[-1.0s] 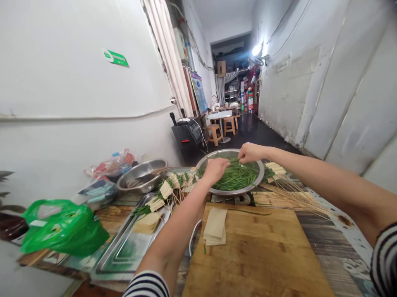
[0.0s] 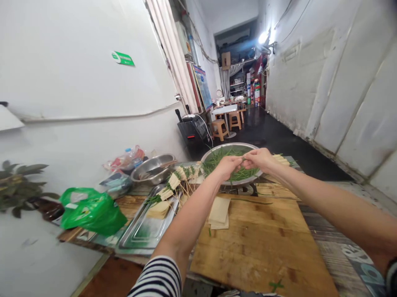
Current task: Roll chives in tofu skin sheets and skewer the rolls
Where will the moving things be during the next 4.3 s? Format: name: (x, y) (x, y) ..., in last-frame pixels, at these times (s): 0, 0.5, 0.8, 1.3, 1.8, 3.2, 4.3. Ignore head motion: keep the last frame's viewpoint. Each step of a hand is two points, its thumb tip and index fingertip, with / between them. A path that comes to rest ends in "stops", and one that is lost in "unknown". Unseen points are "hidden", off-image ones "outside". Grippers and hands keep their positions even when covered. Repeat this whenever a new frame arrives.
bunch of green chives: (241, 161) (241, 163) (245, 161) (245, 174) (223, 192) (178, 224) (261, 240)
pale tofu skin sheet: (220, 210) (220, 210) (220, 210) hidden hidden (218, 210) (258, 252)
left hand: (243, 160)/(246, 162) (238, 169)/(240, 173) (241, 167)/(244, 167) (243, 175)/(249, 167) (216, 172)/(218, 177) (183, 218)/(185, 222) (254, 245)/(256, 252)
right hand: (241, 156)/(243, 157) (245, 153)/(249, 154) (248, 150)/(249, 151) (253, 180)/(246, 174) (232, 201)/(223, 191) (222, 204)/(223, 208) (260, 244)/(253, 237)

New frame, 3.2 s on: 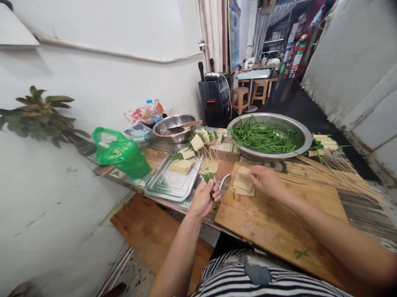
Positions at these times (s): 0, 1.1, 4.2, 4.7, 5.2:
bunch of green chives: (209, 182) (297, 216) (289, 225) (287, 225) hidden
pale tofu skin sheet: (244, 179) (284, 225) (276, 211) stops
left hand: (217, 179)/(215, 183) (287, 218)/(289, 225) (288, 227)/(287, 233) (286, 226)/(287, 236) (288, 234)/(288, 230)
right hand: (251, 174)/(250, 178) (299, 220)/(287, 212) (304, 240)/(288, 228) (299, 239)/(286, 232) (293, 230)/(289, 235)

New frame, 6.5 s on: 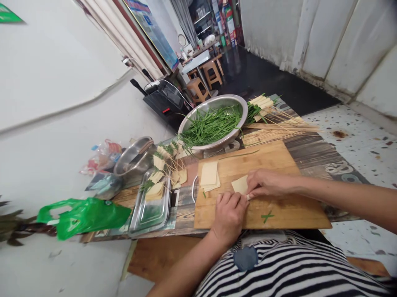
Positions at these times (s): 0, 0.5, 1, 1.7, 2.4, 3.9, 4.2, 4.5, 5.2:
pale tofu skin sheet: (241, 186) (241, 185) (242, 184) (242, 184) (240, 182) (244, 175) stops
thin bamboo skewer: hidden hidden hidden hidden hidden hidden (274, 149) (267, 192) (264, 195)
left hand: (248, 202)/(247, 198) (246, 200)/(249, 199) (246, 200)/(246, 202) (243, 195)/(245, 199) (242, 190)/(244, 188) (241, 181)/(243, 179) (241, 179)/(241, 180) stops
right hand: (248, 197)/(249, 201) (249, 198)/(250, 201) (251, 201)/(252, 201) (251, 196)/(252, 198) (245, 190)/(251, 190) (275, 130)/(274, 133) (277, 152)/(277, 154) (289, 210)/(277, 201) (282, 211)/(272, 203)

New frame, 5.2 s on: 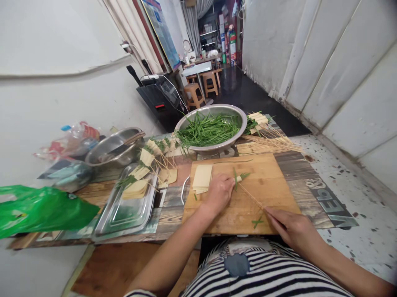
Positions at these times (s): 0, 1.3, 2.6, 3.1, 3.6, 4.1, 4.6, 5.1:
bunch of green chives: (243, 177) (242, 176) (255, 163) (258, 163) (249, 170) stops
pale tofu skin sheet: (238, 179) (237, 179) (253, 166) (256, 166) (254, 168) stops
thin bamboo skewer: (256, 200) (247, 190) (259, 166) (257, 145) hidden hidden hidden hidden
pale tofu skin sheet: (202, 176) (202, 176) (202, 176) (202, 176) (202, 176) (202, 172) (223, 174) (231, 190)
left hand: (234, 182)/(234, 186) (235, 182)/(237, 186) (254, 171)/(253, 172) (256, 173)/(254, 171) (203, 193)/(208, 191) (192, 203)/(197, 197) (201, 195)/(204, 185) (225, 208)/(228, 201)
right hand: (272, 216)/(262, 209) (253, 194)/(249, 201) (260, 166)/(259, 169) (260, 134)/(256, 136) (205, 166)/(211, 168) (206, 169)/(209, 174) (220, 159)/(224, 163) unknown

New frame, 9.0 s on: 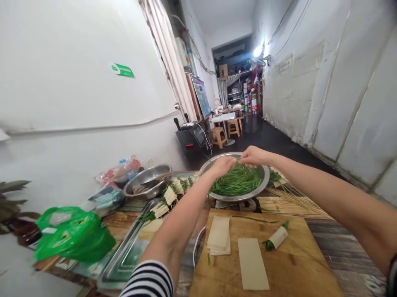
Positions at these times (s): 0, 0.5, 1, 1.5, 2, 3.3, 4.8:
bunch of green chives: (238, 161) (240, 159) (240, 161) (237, 159) (239, 164) (249, 237) (253, 271)
left hand: (236, 160)/(234, 169) (239, 161)/(244, 164) (238, 162)/(243, 166) (234, 159)/(238, 160) (239, 161)/(244, 160) (253, 239)/(254, 243) (252, 295)/(253, 278)
right hand: (238, 163)/(244, 166) (236, 157)/(240, 160) (240, 152)/(243, 152) (242, 153)/(244, 156) (243, 170)/(241, 170) (250, 235)/(247, 238) (265, 287)/(262, 290)

